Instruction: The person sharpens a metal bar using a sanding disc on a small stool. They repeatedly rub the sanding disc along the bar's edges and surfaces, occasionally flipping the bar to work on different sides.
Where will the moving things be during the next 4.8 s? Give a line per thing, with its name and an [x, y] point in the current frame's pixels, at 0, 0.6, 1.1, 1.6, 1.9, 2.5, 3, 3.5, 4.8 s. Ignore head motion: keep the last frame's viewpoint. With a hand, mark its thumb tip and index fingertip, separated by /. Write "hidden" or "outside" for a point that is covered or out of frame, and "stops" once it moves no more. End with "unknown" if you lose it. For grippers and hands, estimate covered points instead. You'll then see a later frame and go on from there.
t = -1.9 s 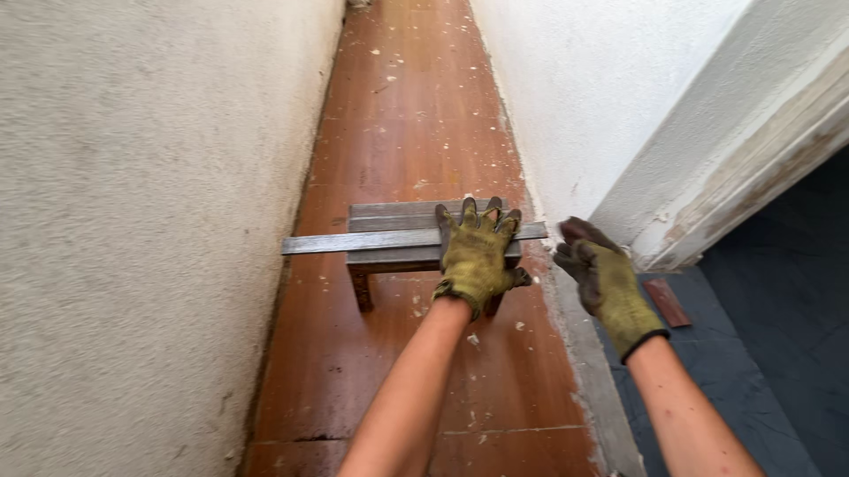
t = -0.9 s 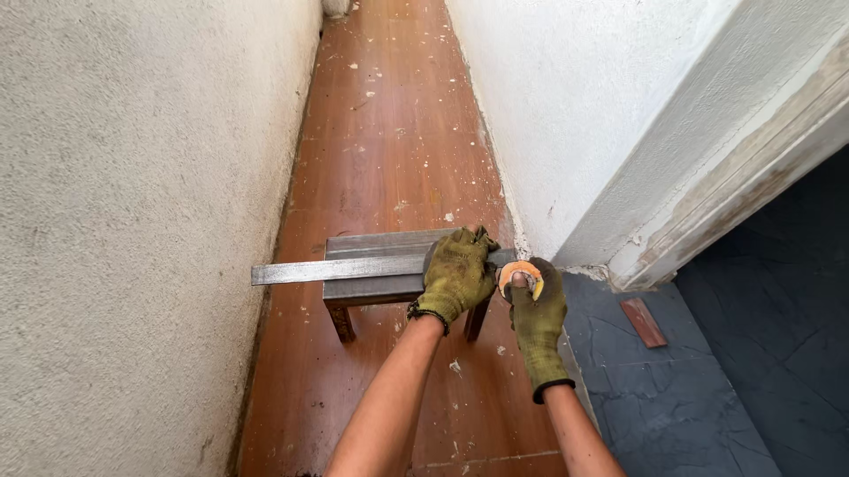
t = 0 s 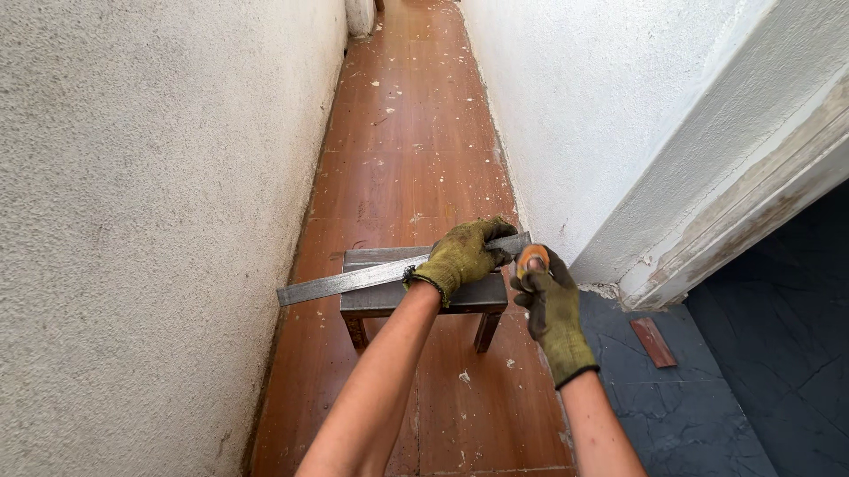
flat metal bar: [405, 269] [390, 282] stops
orange sanding disc: [533, 262] [534, 275] [520, 269] [524, 276] [511, 273] [509, 282] [511, 272] stops
left hand: [507, 256]/[513, 230] [484, 271]/[454, 260] [484, 277]/[454, 264] [484, 274]/[452, 266] [482, 277]/[456, 264] [484, 273]/[455, 262] [480, 278]/[453, 263] [476, 278]/[453, 262] [477, 277]/[458, 258]
right hand: [532, 266]/[538, 255] [535, 270]/[548, 253] [521, 249]/[538, 235] [523, 266]/[535, 248] [510, 263]/[517, 250] [506, 269]/[511, 256] [517, 259]/[522, 253] [507, 261]/[507, 256] [503, 268]/[501, 260]

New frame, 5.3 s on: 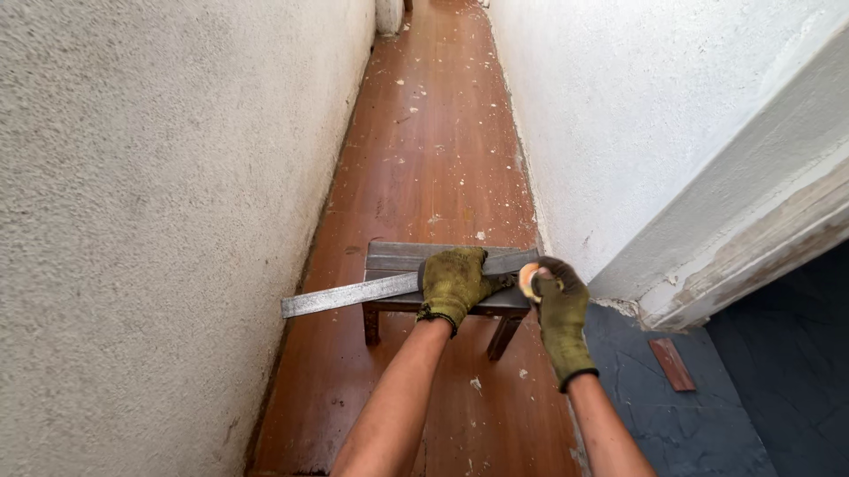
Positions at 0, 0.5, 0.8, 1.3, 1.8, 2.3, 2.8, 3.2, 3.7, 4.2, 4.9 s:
flat metal bar: [414, 282] [415, 283] [416, 285] [414, 283] [415, 278] [415, 281] [416, 285] [436, 269] [441, 269] [433, 268] [437, 276]
orange sanding disc: [537, 282] [538, 289] [554, 283] [533, 274] [536, 275] [537, 264] [530, 254] [560, 263] [575, 273] [518, 288] [482, 286]
left hand: [504, 285]/[481, 268] [507, 286]/[481, 266] [513, 286]/[480, 272] [506, 284]/[483, 268] [507, 284]/[481, 269] [513, 283]/[483, 266] [504, 289]/[483, 259] [461, 292]/[433, 262] [457, 287]/[430, 262] [439, 253]/[427, 258] [441, 251]/[427, 264]
right hand: [540, 270]/[538, 262] [538, 281]/[538, 272] [559, 274]/[563, 264] [538, 269]/[534, 261] [539, 276]/[531, 267] [543, 255]/[537, 250] [517, 254]/[535, 231] [552, 260]/[569, 244] [573, 270]/[592, 251] [516, 288]/[534, 267] [499, 283]/[503, 268]

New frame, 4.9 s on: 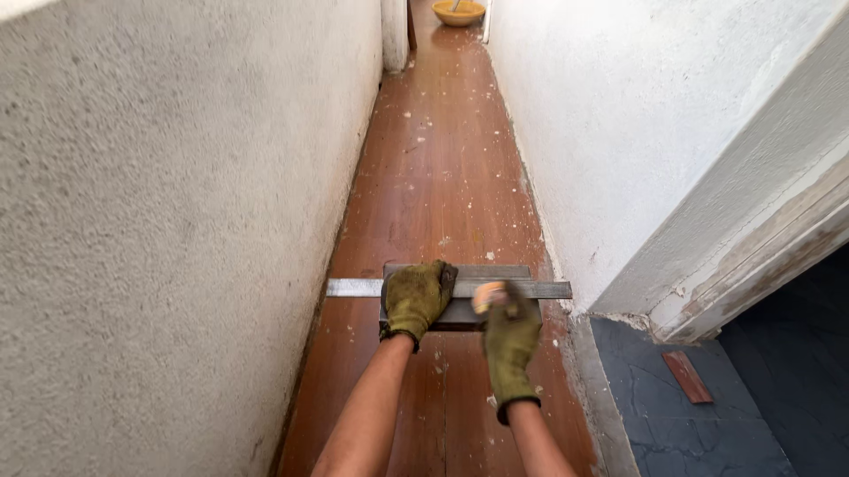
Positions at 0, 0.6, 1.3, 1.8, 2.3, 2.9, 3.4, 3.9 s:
orange sanding disc: [492, 298] [532, 299] [540, 302] [515, 303] [513, 298] [537, 297] [483, 295] [427, 302]
left hand: [453, 266]/[440, 278] [449, 267]/[440, 278] [421, 253]/[417, 258] [423, 347]/[404, 274] [418, 335]/[404, 278] [421, 332]/[407, 275] [421, 329]/[402, 270] [409, 323]/[400, 266]
right hand: [509, 294]/[512, 281] [540, 298]/[540, 286] [546, 296]/[549, 287] [495, 302]/[524, 284] [525, 311]/[512, 282] [523, 300]/[528, 283] [473, 300]/[471, 278] [418, 311]/[405, 289]

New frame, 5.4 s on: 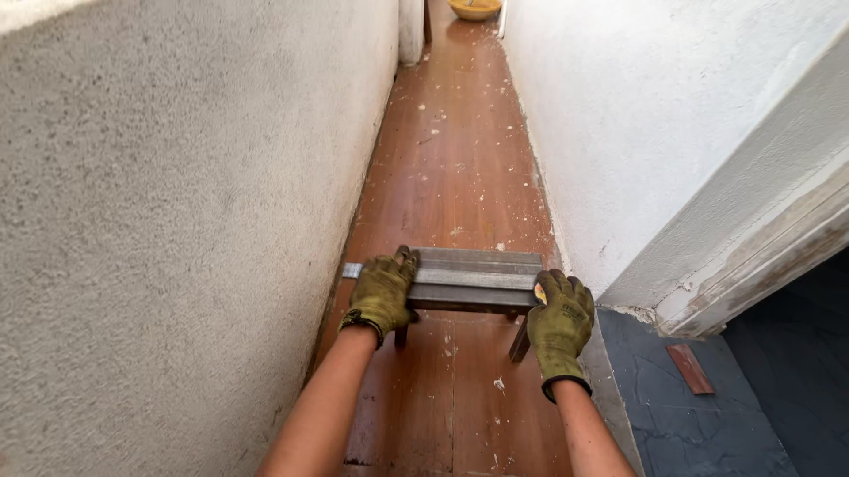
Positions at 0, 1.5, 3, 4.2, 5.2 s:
flat metal bar: [458, 277] [497, 273] [490, 270] stops
orange sanding disc: [550, 290] [525, 273] [507, 266] [477, 278] [444, 288]
left hand: [419, 323]/[410, 255] [456, 298]/[430, 276] [449, 295]/[431, 278] [447, 297]/[429, 273] [444, 306]/[430, 286]
right hand: [546, 307]/[541, 277] [510, 292]/[516, 260] [512, 276]/[495, 253] [495, 284]/[469, 268] [458, 302]/[439, 278]

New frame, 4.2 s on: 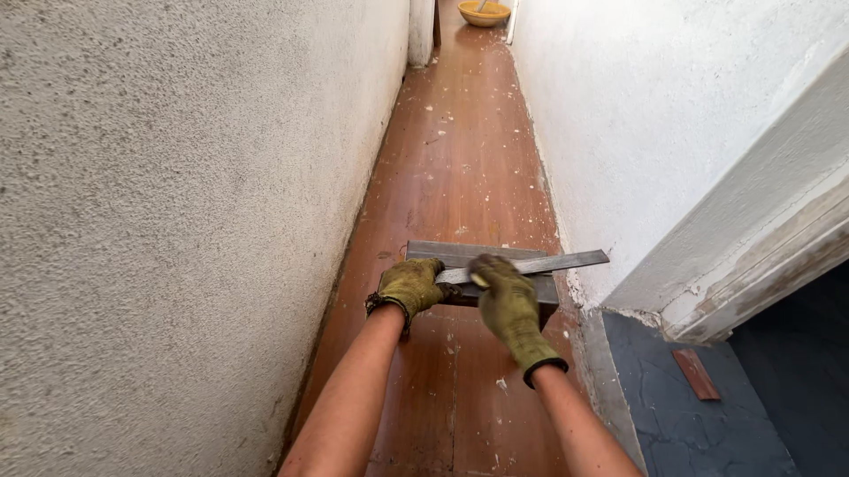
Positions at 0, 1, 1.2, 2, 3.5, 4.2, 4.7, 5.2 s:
orange sanding disc: [487, 276] [454, 285] [503, 274] [497, 271] [480, 277] [556, 269] [543, 273] [494, 280]
right hand: [505, 283]/[480, 266] [467, 299]/[449, 274] [491, 289]/[480, 266] [491, 283]/[482, 266] [488, 289]/[466, 273] [557, 280]/[542, 261] [533, 290]/[528, 264] [500, 297]/[477, 269]

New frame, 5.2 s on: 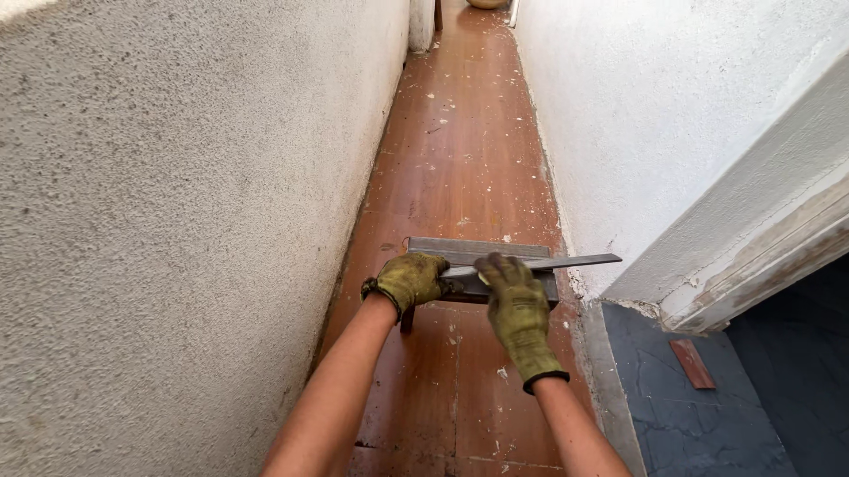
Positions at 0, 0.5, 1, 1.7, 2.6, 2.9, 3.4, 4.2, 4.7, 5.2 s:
orange sanding disc: [495, 274] [496, 273] [492, 267] [497, 276] [524, 275] [527, 267] [515, 263] [553, 264] [559, 256] [565, 264]
left hand: [454, 287]/[442, 273] [455, 285]/[444, 270] [456, 281]/[445, 266] [458, 278]/[445, 266] [460, 279]/[446, 266] [457, 277]/[445, 270] [457, 271]/[448, 266] [443, 268]/[431, 257] [449, 276]/[431, 261] [449, 277]/[428, 266]
right hand: [501, 292]/[478, 263] [507, 287]/[485, 261] [503, 292]/[476, 264] [506, 287]/[483, 260] [527, 289]/[502, 260] [528, 283]/[508, 253] [538, 290]/[522, 254] [549, 289]/[539, 257] [559, 272]/[543, 246] [563, 284]/[551, 253]

